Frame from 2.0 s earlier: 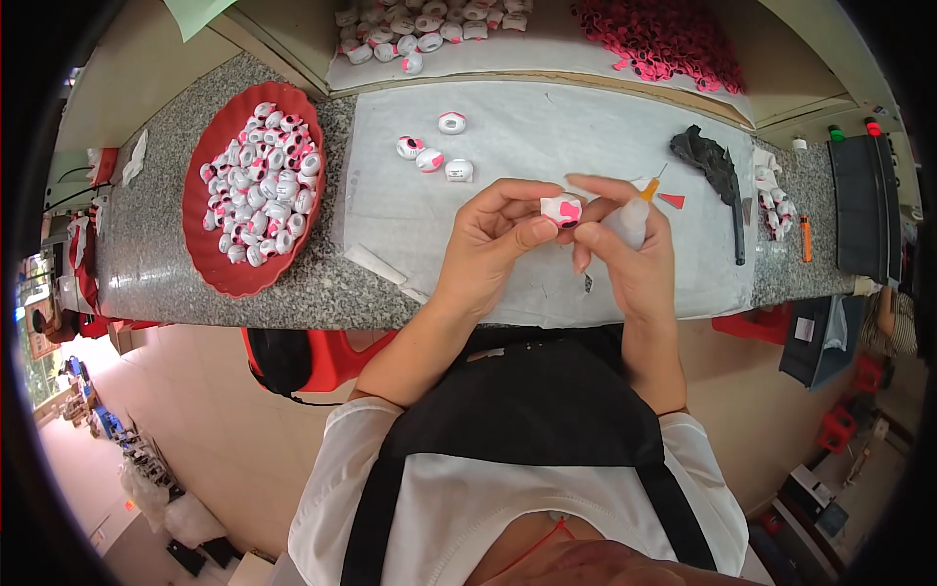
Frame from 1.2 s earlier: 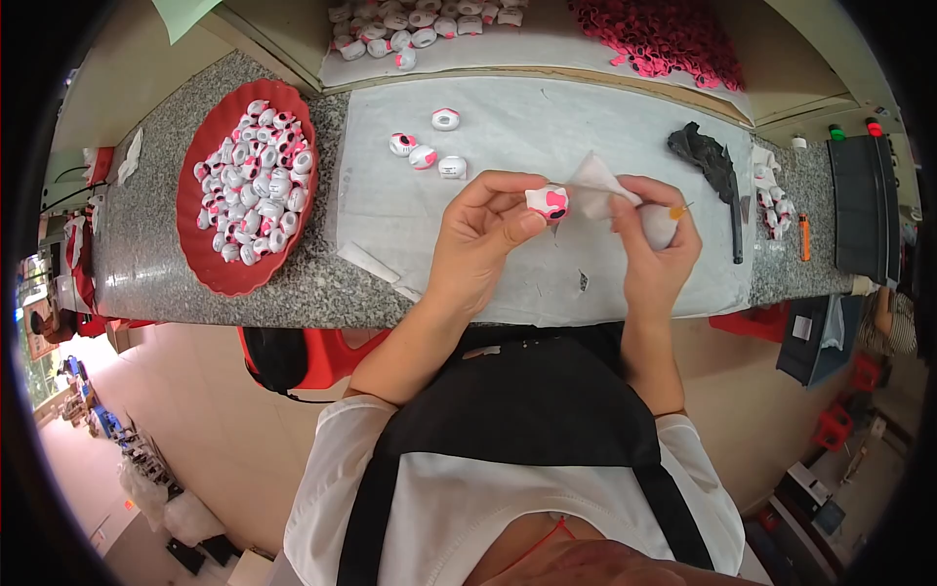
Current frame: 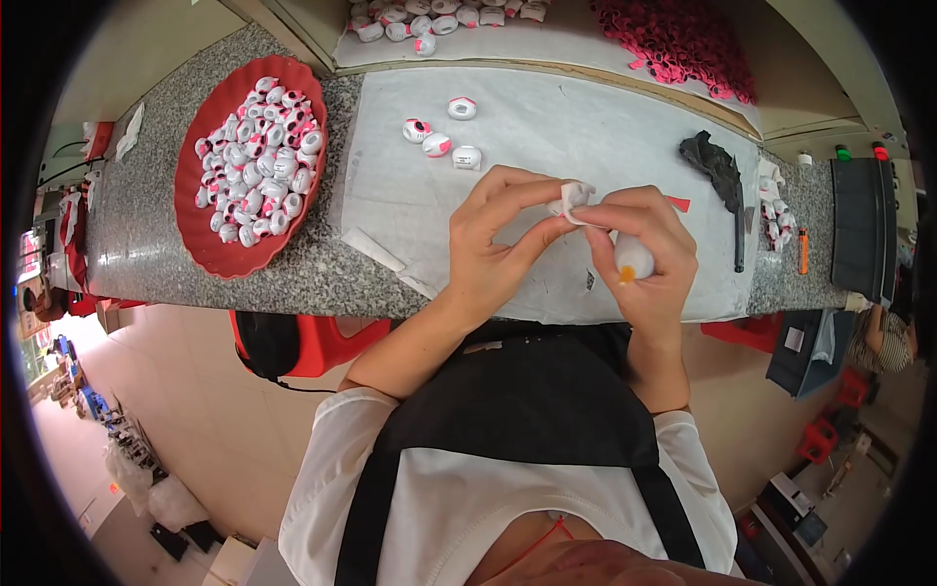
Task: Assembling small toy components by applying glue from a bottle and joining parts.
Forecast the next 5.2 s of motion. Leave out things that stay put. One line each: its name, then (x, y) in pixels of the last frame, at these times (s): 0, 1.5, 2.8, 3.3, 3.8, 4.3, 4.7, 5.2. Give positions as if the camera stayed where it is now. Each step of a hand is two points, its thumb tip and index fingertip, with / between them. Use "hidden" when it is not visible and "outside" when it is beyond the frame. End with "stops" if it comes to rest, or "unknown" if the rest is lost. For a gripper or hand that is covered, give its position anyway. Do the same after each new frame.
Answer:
glue bottle with orange nozzle: (632, 256) (627, 237) (681, 228) (681, 217) (680, 219) (667, 223) (653, 230) (653, 232)
white toy cat head with pink glasses: (564, 202) (565, 206) (537, 154) hidden hidden hidden hidden hidden
white tissue: (575, 201) (627, 187) (631, 213) (618, 188) stops
handful of toy cat heads with pink glasses: (445, 136) (445, 136) (445, 136) (398, 128) (350, 121) hidden hidden hidden
left hand: (565, 221)/(565, 187) (568, 229)/(567, 182) (534, 172)/(542, 139) (486, 151)/(477, 137) (375, 112)/(350, 104) (570, 8)/outside outside (572, 9)/outside
right hand: (593, 239)/(594, 212) (588, 231)/(586, 188) (641, 217)/(653, 197) (654, 205)/(666, 185) (655, 205)/(665, 187) (644, 210)/(655, 191) (631, 219)/(641, 201) (631, 220)/(642, 205)

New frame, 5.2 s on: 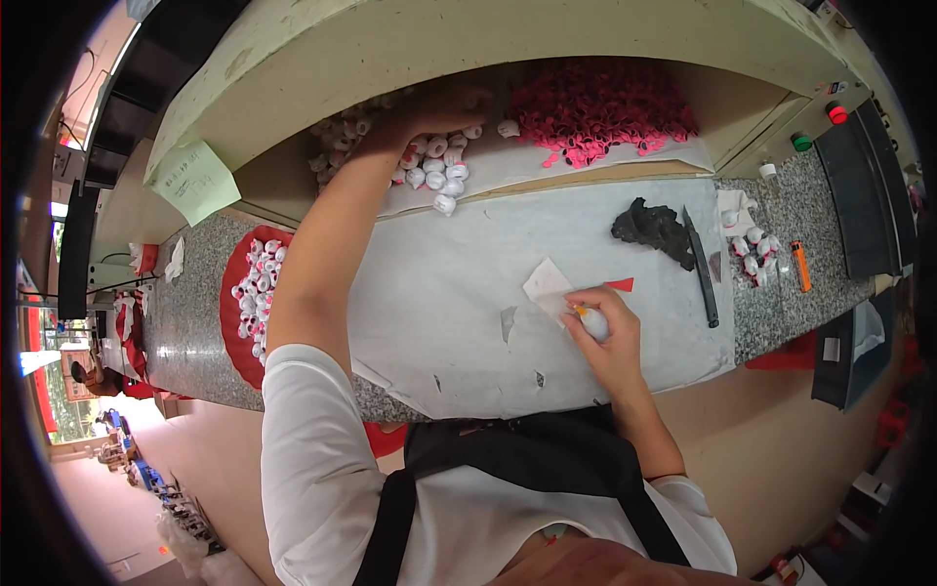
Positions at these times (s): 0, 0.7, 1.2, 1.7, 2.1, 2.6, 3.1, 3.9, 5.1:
glue bottle with orange nozzle: (593, 322) (591, 312) (593, 312) (595, 315) (592, 318) (584, 327) (615, 318) (564, 384) (531, 407)
bunch of white toy cat heads with pink bows: (436, 161) (464, 176) (461, 180) (479, 212) (460, 227) (451, 230) stops
white toy cat head with pink bow: hidden hidden hidden hidden (484, 334) (486, 324) (488, 311) (477, 316) (483, 321)
left hand: (492, 120)/(487, 106) (517, 132)/(499, 119) (516, 139)/(505, 120) (501, 232)/(501, 208) (479, 279)/(449, 216) (482, 372)/(490, 350) (467, 329)/(470, 304) (461, 342)/(465, 295) (468, 347)/(466, 294)
right hand: (570, 317)/(576, 301) (570, 309)/(578, 296) (572, 309)/(578, 296) (572, 311)/(575, 296) (568, 316)/(570, 302) (567, 334)/(574, 301) (609, 338)/(622, 283) (550, 410)/(600, 360) (505, 421)/(551, 401)

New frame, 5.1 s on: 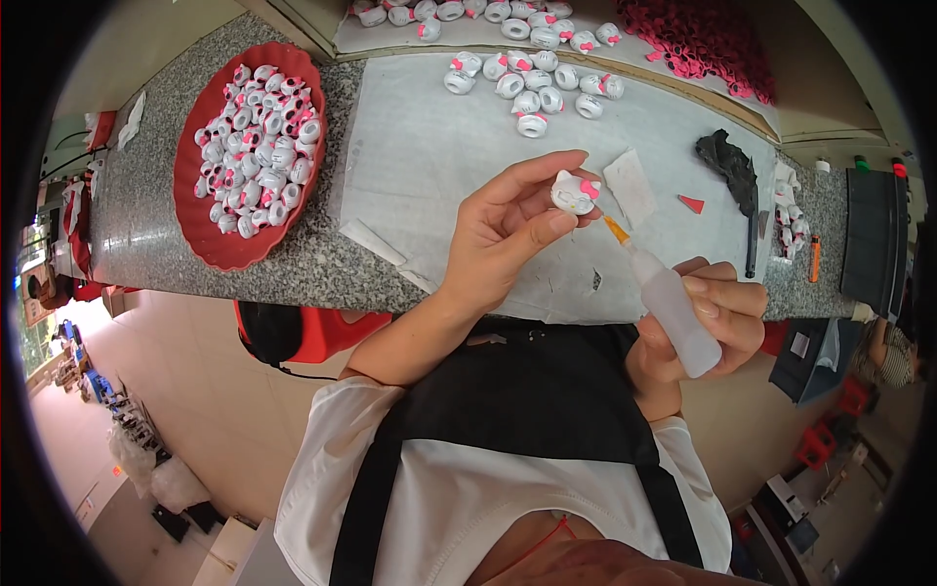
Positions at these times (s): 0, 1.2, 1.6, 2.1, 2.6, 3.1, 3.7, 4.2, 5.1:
glue bottle with orange nozzle: (674, 311) (665, 305) (719, 236) (671, 73) (715, 207) (655, 213) (636, 236) (653, 235) (652, 236)
white toy cat head with pink bow: (574, 193) (577, 195) (548, 170) (552, 175) (565, 183) (581, 199) (586, 212) (597, 230) (599, 232)
pink toy glasses: hidden hidden hidden hidden (657, 173) (584, 215) (582, 227) (600, 246) (599, 247)
left hand: (572, 219)/(573, 153) (572, 226)/(582, 167) (556, 201)/(551, 138) (554, 202)/(552, 142) (567, 210)/(564, 148) (571, 218)/(582, 168) (573, 234)/(583, 185) (581, 250)/(598, 210) (588, 251)/(604, 207)
right hand: (630, 325)/(703, 306) (616, 320)/(689, 301) (697, 238)/(738, 223) (657, 73)/(670, 62) (665, 178)/(677, 171) (607, 221)/(616, 213) (587, 245)/(606, 191) (601, 250)/(613, 215) (607, 250)/(613, 212)

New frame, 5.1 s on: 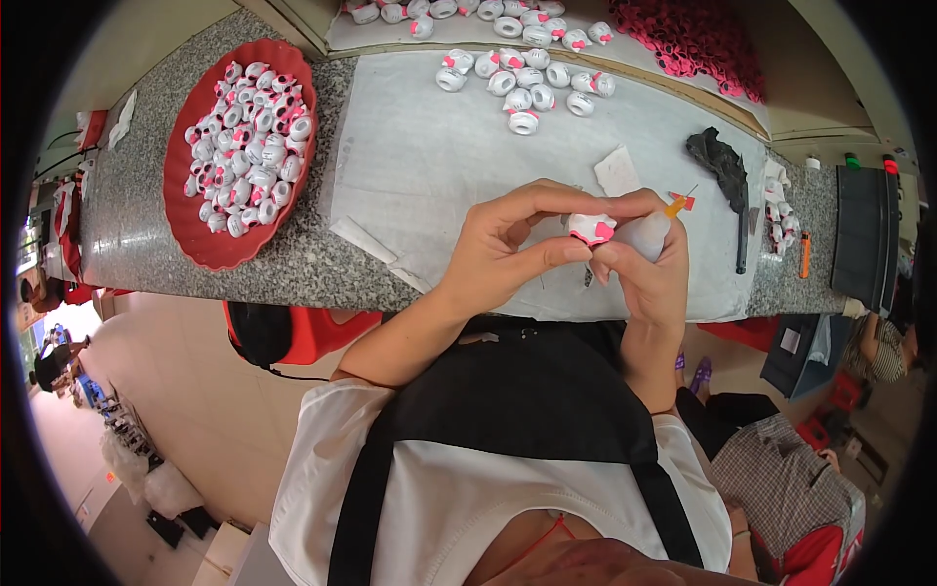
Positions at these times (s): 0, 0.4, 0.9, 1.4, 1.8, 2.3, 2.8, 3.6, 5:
glue bottle with orange nozzle: (644, 231) (641, 223) (650, 210) (688, 219) (723, 258) (653, 296) (652, 297) hidden (644, 37)
white toy cat head with pink bow: (591, 227) (585, 221) (515, 181) (455, 153) stops
white toy cat head with pink bow: (523, 123) (523, 123) (524, 124) (561, 160) (556, 178) (548, 181) (551, 182) (557, 189) (538, 164)
left hand: (580, 247)/(596, 203) (582, 241)/(593, 208) (505, 153)/(518, 117) (566, 186)/(569, 143) (561, 205)/(559, 146) (556, 210)/(548, 148) (559, 211)/(552, 153) (565, 218)/(562, 162) (546, 198)/(532, 141)
right hand: (599, 246)/(605, 208) (599, 239)/(598, 204) (611, 205)/(618, 160) (688, 230)/(691, 186) (706, 279)/(744, 244) (604, 313)/(684, 287) (601, 312)/(677, 287) unknown

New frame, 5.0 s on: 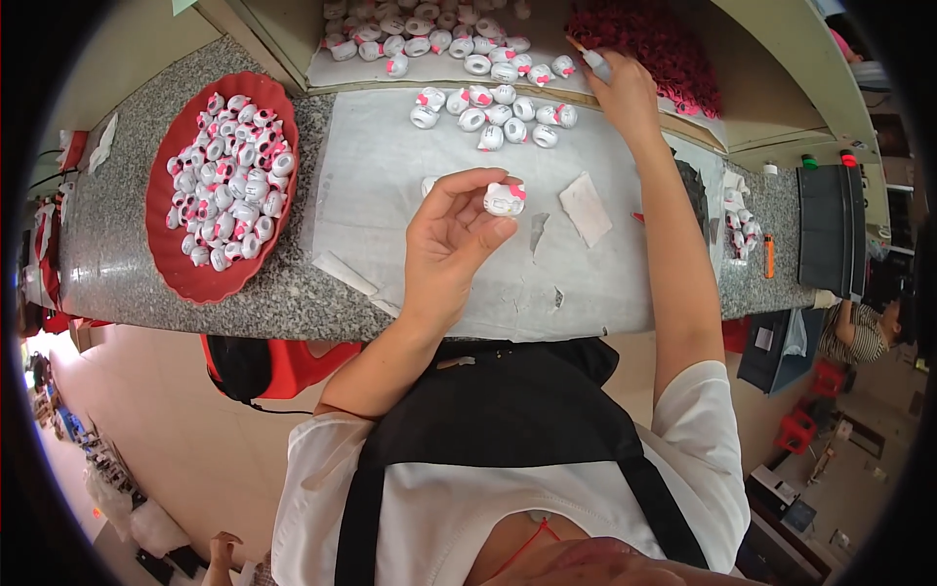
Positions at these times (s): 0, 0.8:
glue bottle with orange nozzle: (597, 64) (609, 110)
right hand: (592, 72)/(599, 54) (603, 109)/(607, 97)

